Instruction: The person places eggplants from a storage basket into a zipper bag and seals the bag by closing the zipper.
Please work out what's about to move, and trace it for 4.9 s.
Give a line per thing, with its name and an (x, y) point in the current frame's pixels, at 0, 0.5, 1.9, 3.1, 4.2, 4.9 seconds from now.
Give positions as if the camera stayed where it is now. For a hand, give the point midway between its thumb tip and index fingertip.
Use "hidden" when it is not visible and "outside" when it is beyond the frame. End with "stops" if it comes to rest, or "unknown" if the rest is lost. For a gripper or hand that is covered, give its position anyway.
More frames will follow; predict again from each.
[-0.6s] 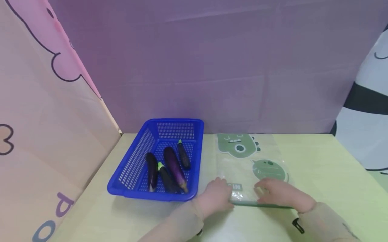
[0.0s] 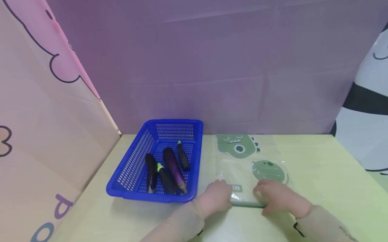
left hand: (231, 202) (231, 200) (230, 197) (230, 195) (240, 187) (236, 178)
right hand: (259, 204) (257, 198) (276, 184) (273, 167) stops

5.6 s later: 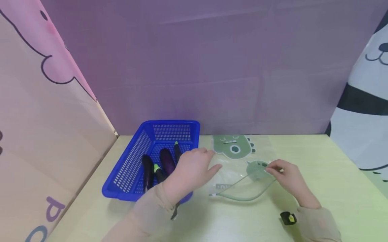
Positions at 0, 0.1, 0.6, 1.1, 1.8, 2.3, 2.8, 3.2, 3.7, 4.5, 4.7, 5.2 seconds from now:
small dark eggplant with green stem: (178, 153) (178, 153) (178, 153) (178, 153) (178, 153) (178, 153) (178, 153) (178, 153) (178, 153) (182, 160) stops
left hand: (217, 162) (215, 160) (205, 143) (194, 134) (187, 134) (185, 139) (184, 142) (185, 146) (187, 151) (189, 159) stops

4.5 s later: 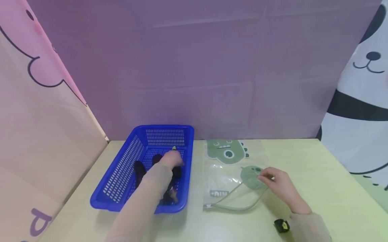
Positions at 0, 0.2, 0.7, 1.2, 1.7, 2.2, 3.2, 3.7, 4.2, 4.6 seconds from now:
small dark eggplant with green stem: (176, 163) (176, 164) (176, 164) (176, 163) (176, 162) (172, 160) (166, 152) (165, 151) (165, 151) (169, 147)
left hand: (183, 164) (183, 166) (184, 166) (183, 164) (182, 163) (179, 160) (171, 155) (166, 154) (168, 152) (168, 146)

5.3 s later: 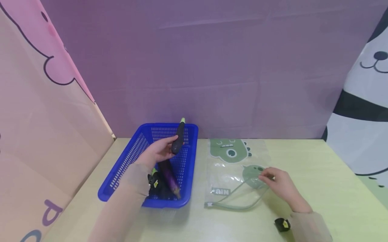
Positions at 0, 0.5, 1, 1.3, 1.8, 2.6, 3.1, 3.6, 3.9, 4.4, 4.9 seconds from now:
small dark eggplant with green stem: (179, 138) (186, 138) (192, 139) (198, 139) (210, 140) (228, 145) (236, 155) (239, 165) (236, 169) (234, 183) (234, 192)
left hand: (180, 138) (186, 139) (193, 140) (199, 140) (210, 142) (229, 148) (236, 158) (239, 169) (237, 172) (234, 184) (234, 192)

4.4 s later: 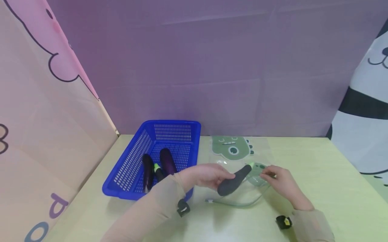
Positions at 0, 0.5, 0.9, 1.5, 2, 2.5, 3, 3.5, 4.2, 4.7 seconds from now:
small dark eggplant with green stem: (236, 180) (235, 190) (236, 191) (240, 190) (247, 194) (248, 200) (248, 200) (249, 200) (255, 194) (258, 191)
left hand: (236, 181) (236, 189) (236, 192) (239, 190) (247, 194) (249, 201) (249, 200) (250, 199) (254, 194) (258, 190)

